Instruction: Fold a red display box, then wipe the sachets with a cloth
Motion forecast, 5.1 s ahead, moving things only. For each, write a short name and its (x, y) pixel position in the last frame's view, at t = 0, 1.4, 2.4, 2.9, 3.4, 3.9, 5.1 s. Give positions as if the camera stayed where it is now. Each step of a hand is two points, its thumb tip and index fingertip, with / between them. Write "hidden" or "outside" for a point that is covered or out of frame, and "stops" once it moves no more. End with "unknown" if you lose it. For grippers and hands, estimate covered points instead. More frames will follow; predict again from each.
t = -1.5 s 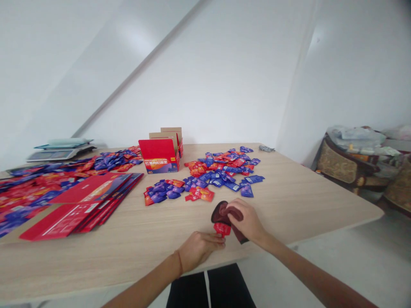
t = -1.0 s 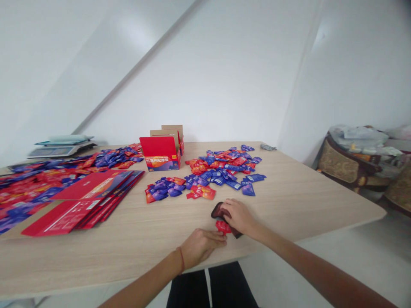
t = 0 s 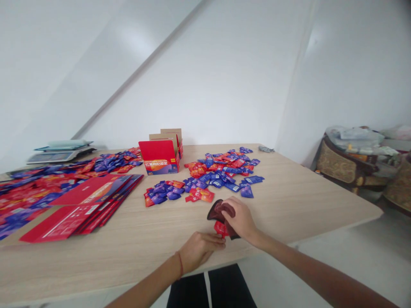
dark brown cloth: (223, 215) (247, 205) (253, 212) (253, 211) (253, 212) (232, 201) (218, 211)
red and orange sachet: (222, 228) (225, 221) (226, 219) (221, 215) (222, 217) (219, 218) (216, 223)
left hand: (220, 250)/(229, 250) (220, 251)/(228, 250) (221, 231)/(216, 221) (214, 229)/(214, 222) (210, 239)/(217, 234) stops
right hand: (225, 211)/(222, 208) (249, 202)/(246, 199) (256, 211)/(252, 208) (257, 211)/(252, 208) (253, 211)/(251, 208) (234, 200)/(230, 198) (220, 209)/(216, 208)

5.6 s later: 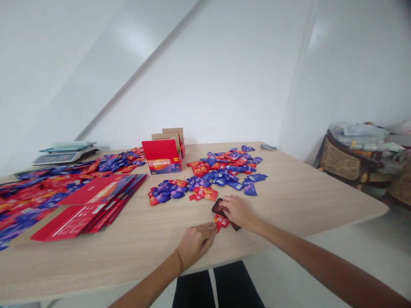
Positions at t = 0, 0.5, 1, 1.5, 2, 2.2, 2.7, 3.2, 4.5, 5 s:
dark brown cloth: (223, 210) (234, 203) (260, 204) (265, 207) stops
red and orange sachet: (221, 221) (225, 215) (226, 214) (229, 211) (230, 206) (223, 192) (216, 191) (204, 193) (191, 194) (190, 193)
left hand: (214, 237)/(223, 234) (213, 237)/(221, 234) (214, 235)/(221, 232) (231, 222)/(227, 206) (224, 213)/(229, 192) (216, 195)/(228, 185) (219, 189)/(218, 183) (209, 196)/(210, 189) (192, 191)/(192, 185) (191, 189)/(191, 184)
right hand: (225, 210)/(221, 210) (235, 201)/(230, 201) (262, 200)/(258, 199) (269, 205)/(263, 202) stops

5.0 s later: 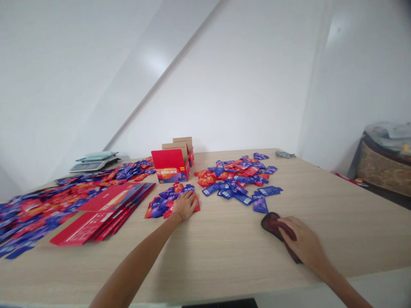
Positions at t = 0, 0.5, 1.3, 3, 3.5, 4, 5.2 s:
left hand: (196, 201)/(196, 195) (195, 200)/(196, 194) (195, 200)/(195, 194) (223, 175)/(223, 173) unknown

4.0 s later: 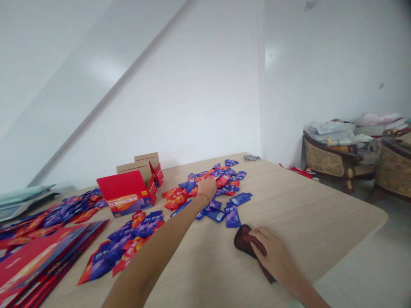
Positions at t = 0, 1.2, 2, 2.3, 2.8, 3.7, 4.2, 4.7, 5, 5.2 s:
dark brown cloth: (250, 246) (252, 248) (253, 248) (239, 251) outside (188, 255) outside (179, 288) (180, 280) (183, 272)
red and orange sachet: hidden hidden (182, 292) (181, 294) (176, 289) (180, 298) (176, 290) outside outside outside
right hand: (256, 241)/(248, 237) (256, 245)/(253, 239) (254, 247)/(253, 241) (238, 246)/(237, 241) (179, 307)/outside (190, 249)/(187, 246) (179, 305)/outside (184, 285)/(177, 285) (186, 277)/(180, 276) (188, 269)/(183, 269)

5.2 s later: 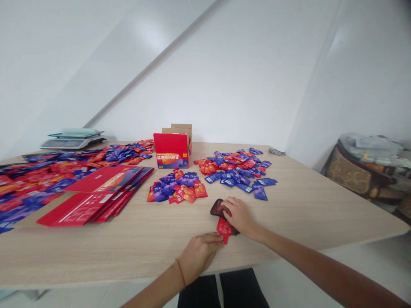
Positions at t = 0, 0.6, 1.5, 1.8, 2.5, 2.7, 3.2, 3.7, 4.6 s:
dark brown cloth: (222, 212) (223, 207) (243, 202) (256, 213) (255, 213) (254, 213) (254, 214) (254, 214) (214, 226)
red and orange sachet: (225, 228) (226, 225) (227, 222) (227, 222) (228, 219) (224, 214) (224, 219) (224, 222) (215, 237)
left hand: (219, 248)/(228, 246) (220, 248)/(228, 247) (218, 249)/(228, 247) (220, 248)/(229, 247) (227, 230)/(219, 220) (220, 224)/(218, 214) (221, 236)/(221, 231) (214, 246)/(220, 246) (212, 245)/(220, 247)
right hand: (226, 211)/(222, 210) (227, 207)/(223, 205) (246, 199)/(243, 196) (259, 210)/(256, 206) (259, 212)/(255, 208) (259, 212)/(255, 208) (259, 213)/(255, 208) (256, 213)/(253, 208) (218, 225)/(213, 224)

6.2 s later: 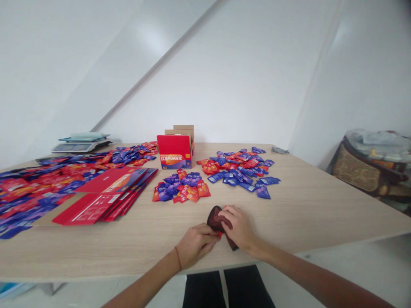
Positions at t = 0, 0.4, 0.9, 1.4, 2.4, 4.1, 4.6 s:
dark brown cloth: (220, 223) (221, 220) (225, 212) (228, 207) (265, 213) stops
red and orange sachet: (220, 234) (221, 230) (223, 224) (225, 222) (227, 220) (223, 199) (214, 191)
left hand: (216, 241)/(223, 243) (216, 241)/(224, 242) (216, 242)/(223, 242) (215, 242)/(223, 241) (217, 242)/(224, 241) (227, 203)/(230, 203) (218, 196)/(217, 192)
right hand: (225, 220)/(219, 218) (225, 219)/(219, 218) (230, 211)/(225, 210) (233, 206)/(229, 205) (270, 213)/(264, 210) stops

